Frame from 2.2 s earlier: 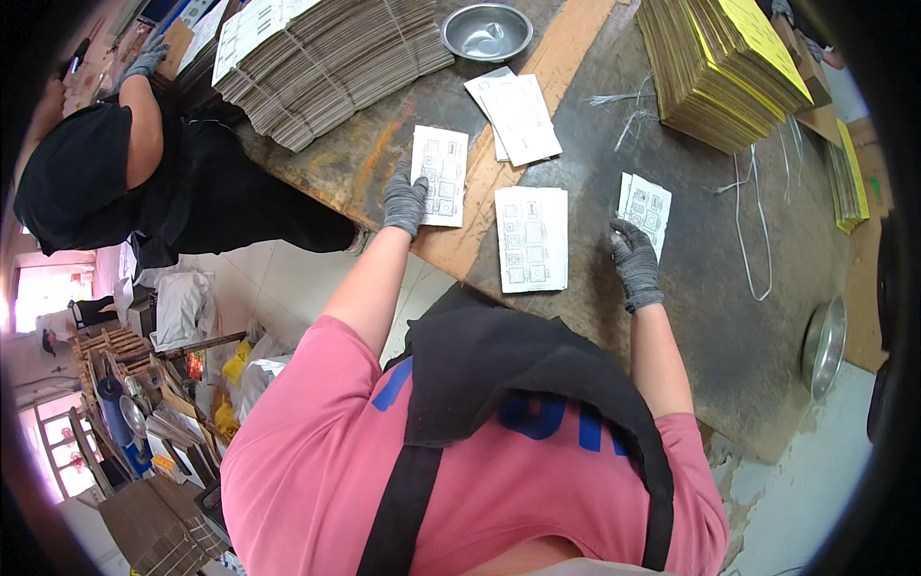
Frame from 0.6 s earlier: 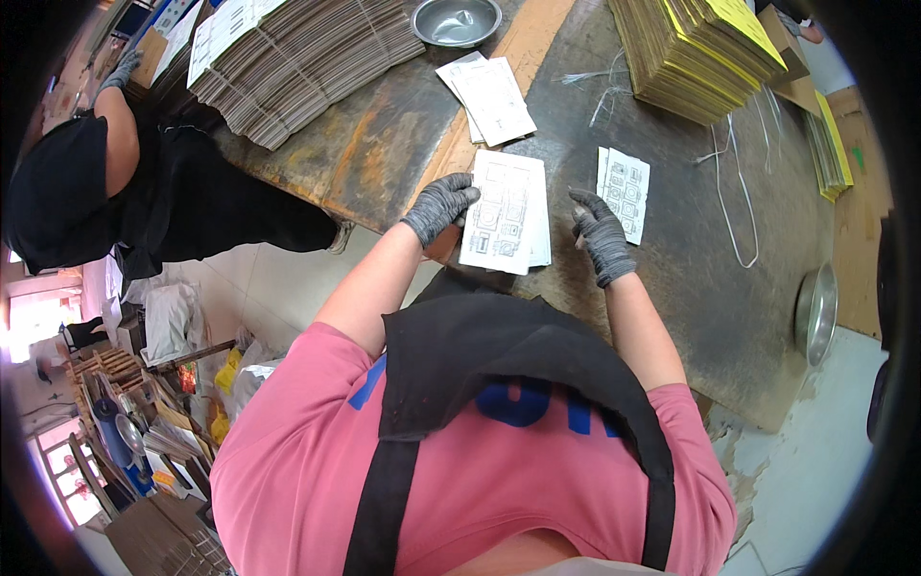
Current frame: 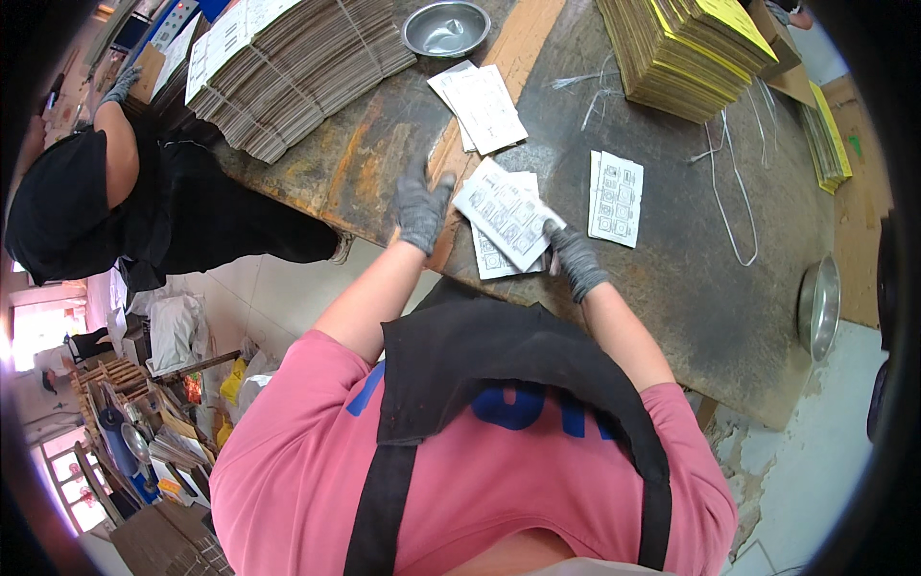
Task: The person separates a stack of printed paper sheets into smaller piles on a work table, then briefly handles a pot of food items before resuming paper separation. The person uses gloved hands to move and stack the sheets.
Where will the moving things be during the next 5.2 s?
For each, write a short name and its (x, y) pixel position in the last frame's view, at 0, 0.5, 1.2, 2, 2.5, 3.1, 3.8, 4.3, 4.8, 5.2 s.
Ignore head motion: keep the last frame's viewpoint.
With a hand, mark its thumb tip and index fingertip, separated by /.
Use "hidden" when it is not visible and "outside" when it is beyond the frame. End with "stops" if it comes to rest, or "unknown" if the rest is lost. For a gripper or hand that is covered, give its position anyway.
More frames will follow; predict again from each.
thin stack of printed white sheets: (508, 213) (501, 235) (513, 233) (408, 193) (391, 188) (391, 188) (395, 184) (419, 174) (435, 177) (393, 145)
pile of printed white sheets: (501, 248) (501, 248) (503, 233) (403, 184) (396, 183) (396, 183) (408, 184) (421, 180) (430, 187) (384, 159)
loose stack of printed white sheets: (481, 107) (481, 107) (481, 107) (481, 107) (476, 109) (494, 136) (524, 180) (467, 170) (454, 171) (441, 151)
small white-handled pointed tool: (563, 220) (556, 223) (553, 175) (546, 125) (525, 118) hidden hidden hidden hidden hidden
left hand: (459, 177)/(433, 160) (466, 206)/(448, 184) (507, 218)/(503, 209) (405, 132)/(389, 121) (478, 103)/(476, 108) (494, 155)/(480, 123) (375, 177)/(349, 172) (409, 177)/(382, 169) (424, 181)/(425, 186) (372, 147)/(369, 115)
right hand: (542, 220)/(540, 229) (547, 239)/(553, 229) (542, 244)/(540, 230) (529, 144)/(533, 135) (507, 133)/(521, 130) (495, 175)/(510, 138) (530, 172)/(522, 167) (478, 158)/(475, 156) (463, 157)/(462, 160) (459, 136)/(454, 128)

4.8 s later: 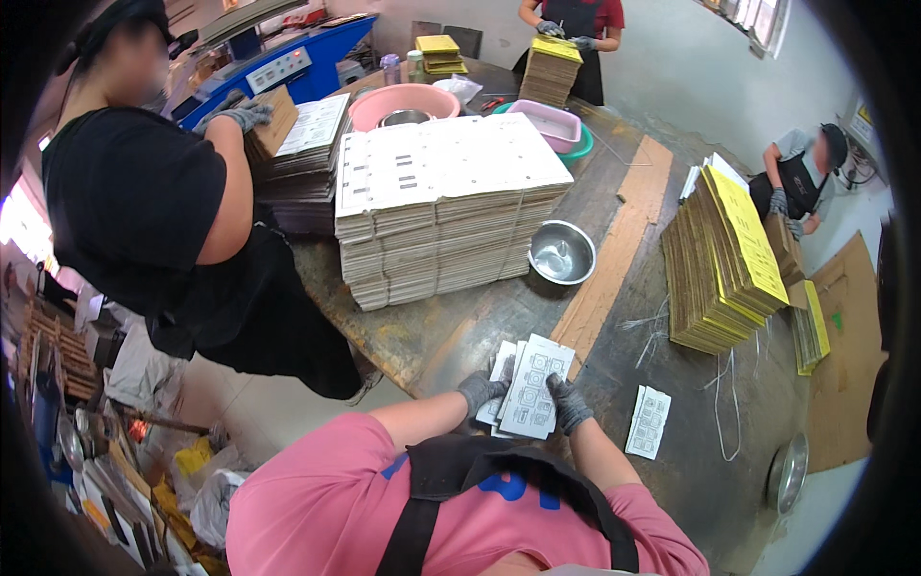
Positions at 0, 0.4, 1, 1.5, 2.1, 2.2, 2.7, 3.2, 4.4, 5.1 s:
thin stack of printed white sheets: (504, 377) (503, 354) (357, 144) (362, 175) stops
pile of printed white sheets: (501, 387) (496, 365) (366, 181) (355, 187) stops
loose stack of printed white sheets: (537, 386) (544, 373) (529, 284) (461, 207) (350, 143) stops
small white-handled pointed tool: hidden hidden hidden hidden (520, 232) (521, 244) (522, 385) (528, 388) stops
left hand: (506, 386)/(500, 387) (507, 362)/(497, 323) (349, 137)/(329, 129) (440, 242)/(418, 190) (337, 151)/(321, 144) (325, 144)/(317, 141) (301, 190)/(298, 183) (291, 160)/(287, 152) (284, 187)/(288, 187) (282, 190)/(284, 189)
right hand: (551, 378)/(538, 374) (570, 371)/(552, 352) (560, 282)/(540, 265) (489, 209)/(483, 197) (531, 245)/(518, 248) (536, 255)/(523, 260) (522, 380)/(523, 381) (532, 382)/(524, 388) stops

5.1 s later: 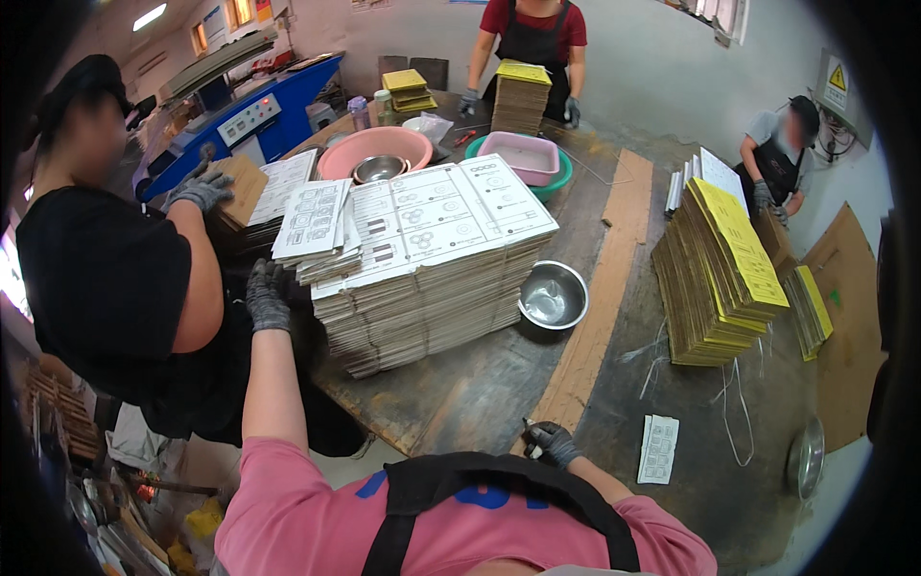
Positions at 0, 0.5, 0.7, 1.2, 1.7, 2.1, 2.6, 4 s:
thick stack of printed white sheets: hidden hidden hidden hidden (412, 189) (412, 189) (412, 189) (453, 192)
small white-handled pointed tool: (531, 436) (533, 434) (535, 431) (533, 429) (564, 315) (552, 309) (541, 332) (551, 220)
left hand: (256, 261)/(259, 258) (269, 261)/(269, 253) (268, 259)/(265, 252) (256, 245)/(214, 244) (267, 253)/(240, 243) (394, 172)/(378, 147) (342, 208)/(333, 191) (417, 173)/(435, 186)
right hand: (533, 431)/(528, 432) (535, 431)/(530, 434) (538, 431)/(533, 432) (540, 428)/(536, 431) (573, 297)/(562, 292) (561, 306)/(550, 302) (552, 314)/(540, 311) (500, 207)/(503, 189)

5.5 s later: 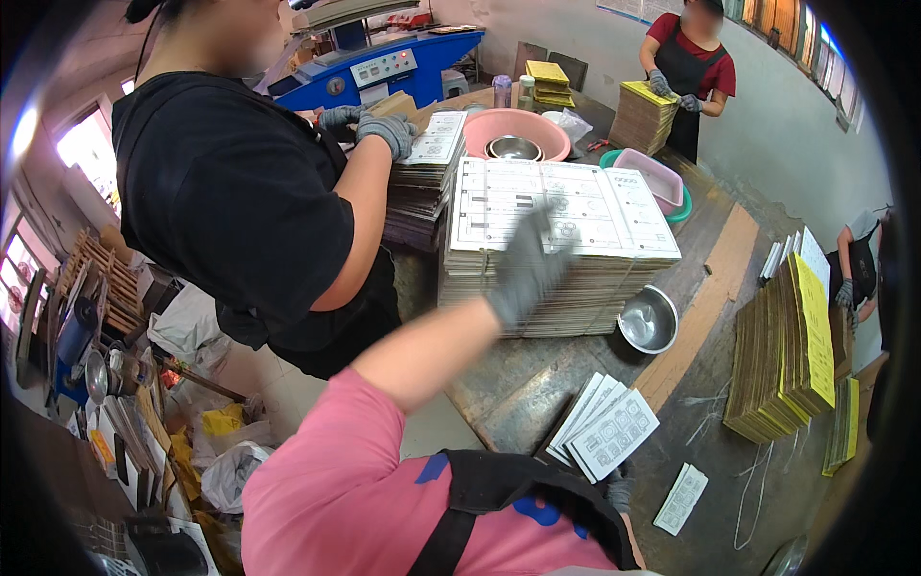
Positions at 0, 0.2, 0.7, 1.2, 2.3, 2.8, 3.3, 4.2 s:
left hand: (566, 241)/(550, 209) (473, 51)/(455, 32) (377, 113)/(364, 111) (387, 98)/(373, 94) (388, 124)/(375, 115) (389, 121)/(387, 116) (402, 139)/(400, 129) (403, 142)/(397, 121)
right hand: (607, 464)/(614, 454) (624, 475)/(633, 465) (636, 504)/(644, 495) (649, 511)/(658, 502) (656, 515)/(663, 504) (663, 507)/(670, 496) (671, 505)/(678, 493) (671, 509)/(678, 498)

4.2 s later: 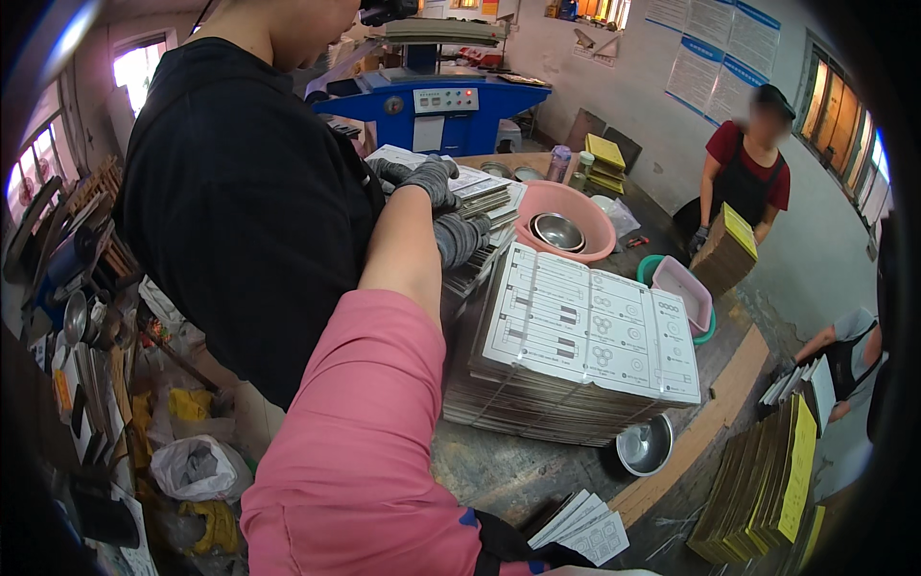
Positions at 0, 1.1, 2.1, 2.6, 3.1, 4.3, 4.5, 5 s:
thick stack of printed white sheets: (580, 528) (580, 528) (580, 528) (580, 528) (562, 528) (590, 571) (590, 571) (580, 572)
small white-handled pointed tool: hidden hidden hidden outside hidden outside outside (613, 546)
left hand: (455, 204)/(454, 177) (459, 216)/(461, 197) (548, 478)/(562, 448) (521, 479)/(507, 459) (532, 483)/(523, 490) (560, 545)/(541, 522) (567, 549)/(563, 536) (590, 525)/(585, 529)
right hand: outside outside outside outside (599, 539)/(579, 533) outside outside (603, 547)/(605, 537)

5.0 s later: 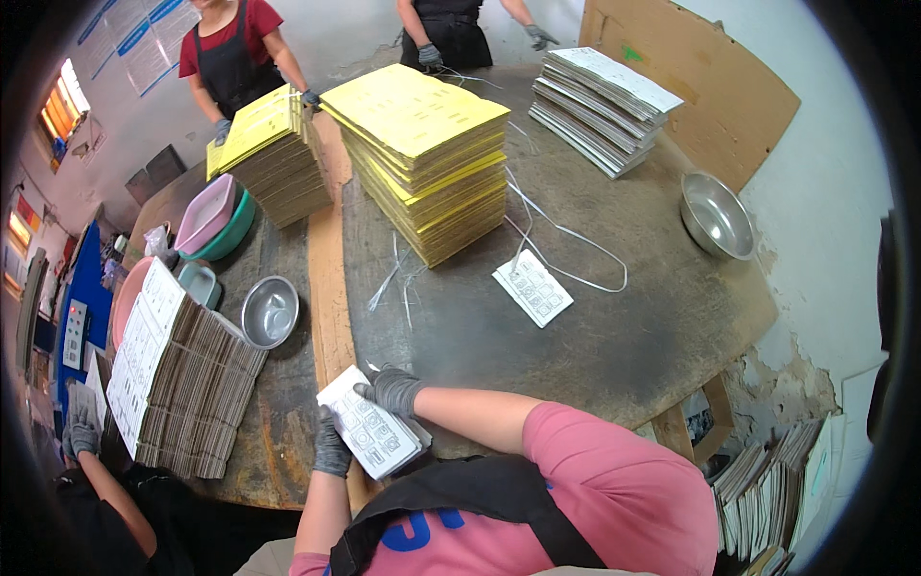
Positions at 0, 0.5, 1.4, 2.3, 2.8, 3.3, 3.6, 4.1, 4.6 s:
small white-handled pointed tool: (374, 369) hidden hidden (477, 370) (475, 371) (473, 370) (472, 371) (461, 369) (433, 356)
left hand: (317, 401)/(343, 394) (333, 414)/(362, 399) (344, 415)/(369, 399) (74, 443)/(76, 442) (84, 448)/(87, 452) (94, 446)/(93, 453) (102, 451)/(96, 458) (105, 476)/(96, 481) (130, 514)/(102, 507)
right hand: (356, 388)/(366, 372) (378, 393)/(375, 402) (403, 395)/(399, 402) (473, 374)/(465, 351) (470, 378)/(465, 354) (470, 377)/(461, 351) (469, 379)/(460, 354) (457, 377)/(447, 350) (428, 368)/(421, 328)

